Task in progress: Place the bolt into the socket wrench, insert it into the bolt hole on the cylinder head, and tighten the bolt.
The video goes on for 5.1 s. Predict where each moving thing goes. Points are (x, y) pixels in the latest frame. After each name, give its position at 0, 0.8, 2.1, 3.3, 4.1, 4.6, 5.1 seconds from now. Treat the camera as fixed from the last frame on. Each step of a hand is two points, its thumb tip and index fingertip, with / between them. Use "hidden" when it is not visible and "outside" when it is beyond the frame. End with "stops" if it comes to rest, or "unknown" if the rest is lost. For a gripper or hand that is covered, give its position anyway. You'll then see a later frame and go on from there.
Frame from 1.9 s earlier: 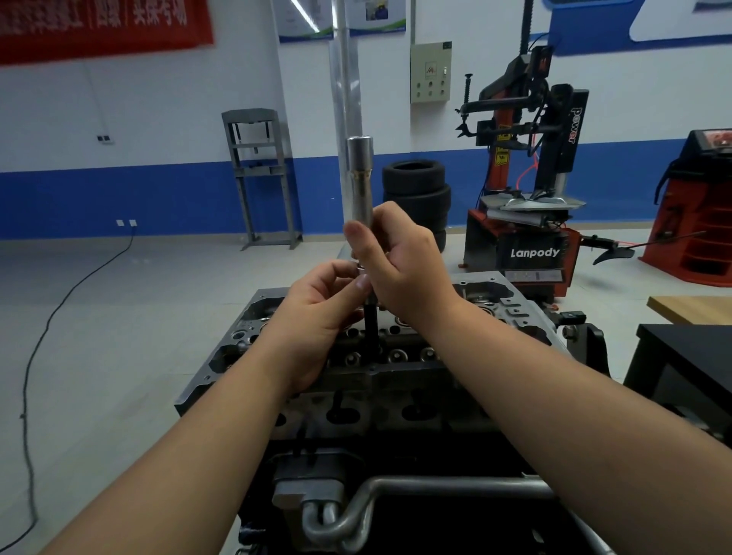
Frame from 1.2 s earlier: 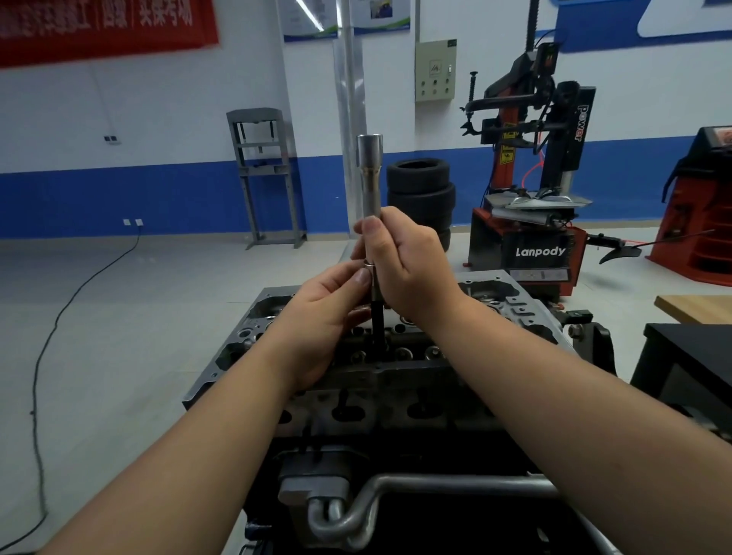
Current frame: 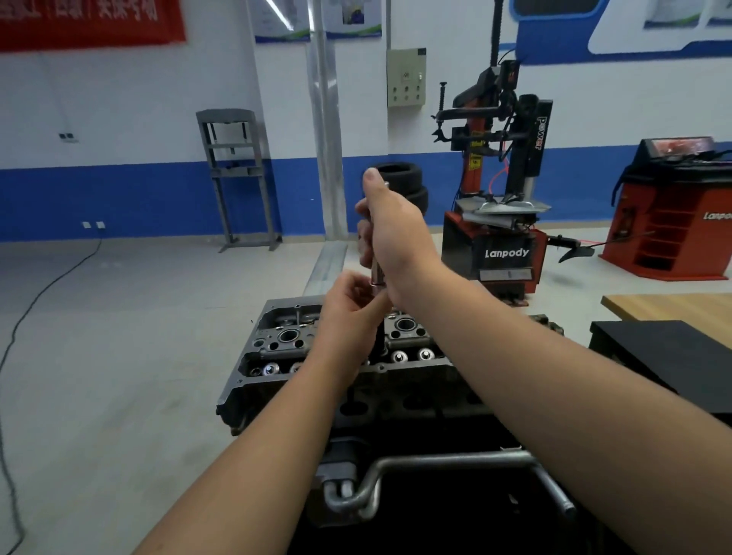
left hand: (400, 286)/(384, 285) (393, 285)/(389, 293) (376, 285)/(390, 281) (378, 284)/(388, 285) (371, 283)/(393, 285) (372, 285)/(391, 280) (374, 283)/(395, 276)
right hand: (364, 174)/(354, 214) (374, 158)/(350, 202) (360, 256)/(352, 261) (359, 221)/(346, 239) (364, 234)/(351, 242) (367, 232)/(349, 246) (373, 235)/(351, 247)

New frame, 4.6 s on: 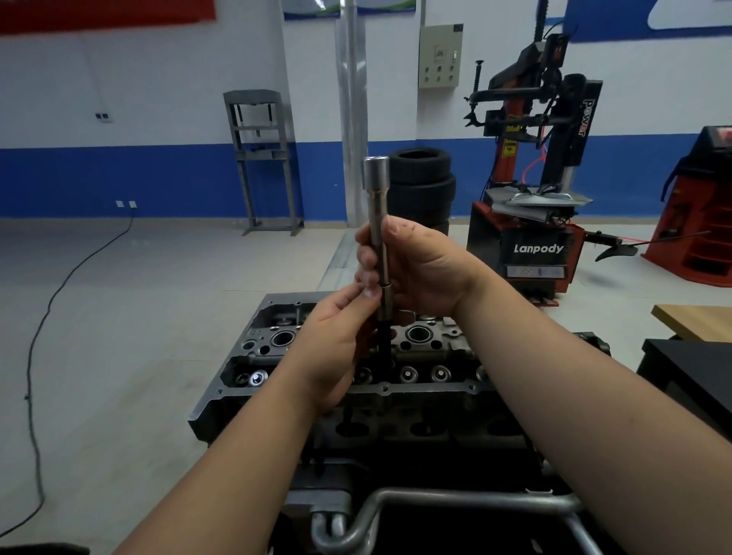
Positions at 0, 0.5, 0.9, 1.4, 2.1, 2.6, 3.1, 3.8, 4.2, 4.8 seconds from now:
left hand: (378, 288)/(402, 283) (380, 286)/(407, 279) (383, 287)/(406, 282) (380, 287)/(403, 280) (384, 292)/(399, 285) (389, 286)/(399, 280) (387, 288)/(399, 280) (393, 288)/(394, 284) (394, 291)/(397, 277) (385, 288)/(394, 277)

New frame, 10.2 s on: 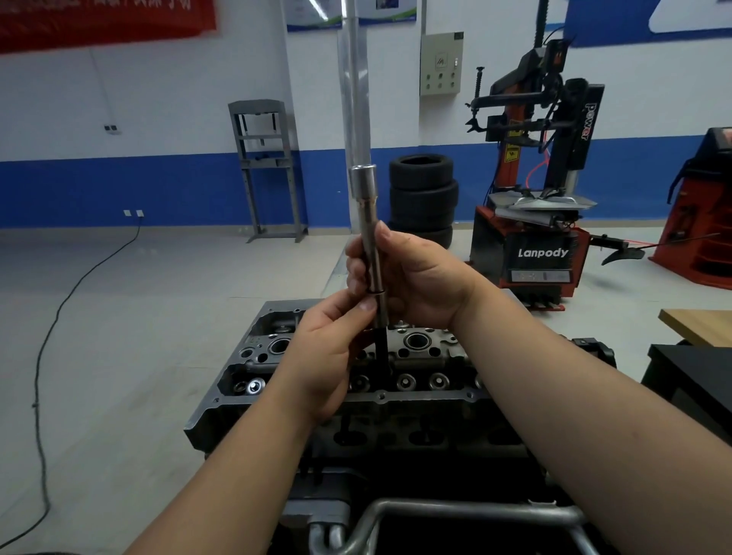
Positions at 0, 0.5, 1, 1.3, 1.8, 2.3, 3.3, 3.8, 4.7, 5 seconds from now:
left hand: (372, 297)/(395, 281) (372, 294)/(395, 281) (370, 293)/(395, 278) (391, 303)/(392, 290) (385, 305)/(390, 290) (387, 296)/(390, 290) (389, 296)/(392, 288) (385, 300)/(393, 289) (384, 301)/(387, 293) (373, 290)/(394, 288)
right hand: (371, 228)/(344, 253) (374, 223)/(350, 250) (376, 221)/(351, 252) (370, 232)/(362, 245) (372, 233)/(357, 243) (368, 235)/(351, 245) (366, 237)/(354, 248) (367, 239)/(357, 252) (365, 240)/(353, 248) (366, 231)/(340, 251)

